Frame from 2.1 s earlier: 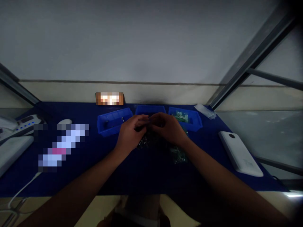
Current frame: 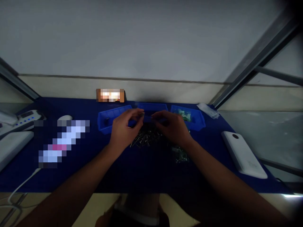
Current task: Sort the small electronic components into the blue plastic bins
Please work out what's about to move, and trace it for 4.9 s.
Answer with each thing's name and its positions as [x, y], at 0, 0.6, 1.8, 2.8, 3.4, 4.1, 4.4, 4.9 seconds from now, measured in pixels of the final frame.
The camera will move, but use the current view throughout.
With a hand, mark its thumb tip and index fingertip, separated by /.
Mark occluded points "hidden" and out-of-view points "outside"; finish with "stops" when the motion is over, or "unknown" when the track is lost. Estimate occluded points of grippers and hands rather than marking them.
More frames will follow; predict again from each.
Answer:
left hand: [143, 118]/[144, 111] [126, 115]/[124, 106] [149, 122]/[152, 119] [149, 121]/[152, 119] [149, 122]/[151, 119] [149, 121]/[147, 116] [149, 120]/[146, 115] [149, 120]/[146, 114]
right hand: [156, 121]/[152, 117] [151, 133]/[148, 132] [153, 120]/[154, 117] [155, 120]/[148, 113] [156, 121]/[150, 118] [152, 121]/[152, 117] [153, 120]/[154, 117] [152, 120]/[158, 109]

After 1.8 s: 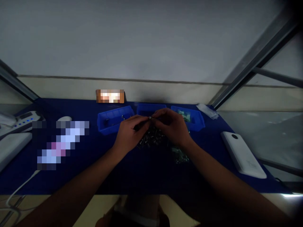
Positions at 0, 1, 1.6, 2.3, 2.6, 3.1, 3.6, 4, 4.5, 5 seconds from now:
small silver-topped electronic component: [150, 118] [151, 118] [150, 118] [149, 118] [151, 119] [151, 118] [148, 114] [141, 112] hidden hidden
left hand: [149, 123]/[152, 120] [149, 122]/[152, 120] [149, 122]/[152, 120] [149, 122]/[148, 117] [149, 121]/[146, 116] [149, 121]/[146, 115] [145, 116]/[146, 112] [139, 112]/[141, 108] [129, 115]/[129, 115] [151, 125]/[153, 127]
right hand: [153, 121]/[155, 118] [155, 121]/[149, 114] [156, 122]/[150, 119] [152, 122]/[152, 118] [153, 121]/[154, 117] [152, 121]/[158, 110] [155, 119]/[155, 111] [157, 117]/[157, 109] [149, 134]/[144, 131] [144, 140]/[141, 140]

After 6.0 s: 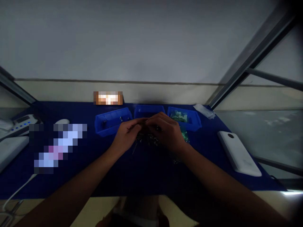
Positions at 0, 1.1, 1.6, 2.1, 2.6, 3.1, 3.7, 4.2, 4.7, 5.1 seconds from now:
small dark electronic component with wire leads: [144, 123] hidden [144, 120] [144, 122] [150, 116] [145, 119] [146, 120] [147, 116] [149, 113] [153, 116]
left hand: [143, 125]/[149, 120] [146, 127]/[149, 124] [142, 124]/[145, 123] [143, 124]/[144, 116] [145, 124]/[149, 115] [144, 121]/[144, 119] [145, 122]/[143, 116] [145, 123]/[146, 117] [152, 138]/[155, 132] [152, 136]/[155, 132]
right hand: [150, 125]/[146, 126] [152, 125]/[142, 120] [150, 126]/[143, 119] [149, 127]/[144, 125] [153, 120]/[151, 115] [149, 124]/[145, 121] [150, 124]/[144, 122] [153, 116]/[147, 114] [153, 116]/[148, 115] [156, 112]/[153, 118]

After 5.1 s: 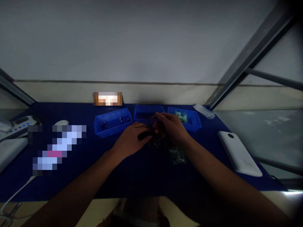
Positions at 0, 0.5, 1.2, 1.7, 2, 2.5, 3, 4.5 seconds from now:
small dark electronic component with wire leads: [153, 116] [154, 115] [149, 119] [145, 121] [147, 121] [149, 117] [147, 120] [144, 121]
left hand: [151, 136]/[154, 133] [150, 134]/[153, 134] [145, 127]/[145, 122] [145, 124]/[140, 117] [146, 124]/[145, 120] [144, 124]/[147, 117] [146, 124]/[145, 119] [144, 124]/[144, 123]
right hand: [155, 112]/[153, 118] [157, 110]/[152, 118] [152, 116]/[150, 121] [148, 123]/[147, 127] [150, 126]/[147, 124] [152, 121]/[150, 116] [152, 126]/[146, 122] [152, 123]/[144, 121]

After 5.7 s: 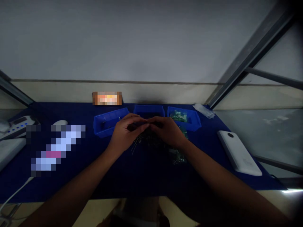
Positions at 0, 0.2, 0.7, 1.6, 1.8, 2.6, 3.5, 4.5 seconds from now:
small dark electronic component with wire leads: [149, 123] [147, 119] [152, 115] [152, 115] [154, 113] [147, 122] [149, 122] [146, 121]
left hand: [147, 125]/[146, 123] [147, 124]/[146, 122] [157, 149]/[161, 139] [157, 144]/[160, 142] [152, 131]/[154, 128] [144, 126]/[147, 121] [147, 124]/[149, 122] [146, 124]/[146, 123]
right hand: [149, 125]/[144, 123] [150, 120]/[147, 120] [155, 112]/[152, 119] [154, 113]/[152, 119] [156, 112]/[154, 115] [148, 125]/[148, 121] [151, 125]/[148, 121] [151, 126]/[146, 121]

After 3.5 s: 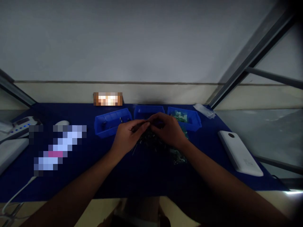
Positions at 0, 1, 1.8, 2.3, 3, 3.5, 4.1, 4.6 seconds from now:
left hand: [148, 125]/[149, 122] [146, 124]/[147, 124] [146, 126]/[146, 122] [146, 125]/[144, 121] [145, 124]/[142, 115] [127, 118]/[132, 116] [131, 120]/[140, 122] [133, 121]/[142, 123]
right hand: [151, 125]/[148, 121] [152, 126]/[146, 122] [150, 124]/[148, 121] [151, 125]/[149, 121] [152, 121]/[150, 118] [152, 123]/[148, 120] [133, 157]/[124, 153] [140, 142]/[137, 143]

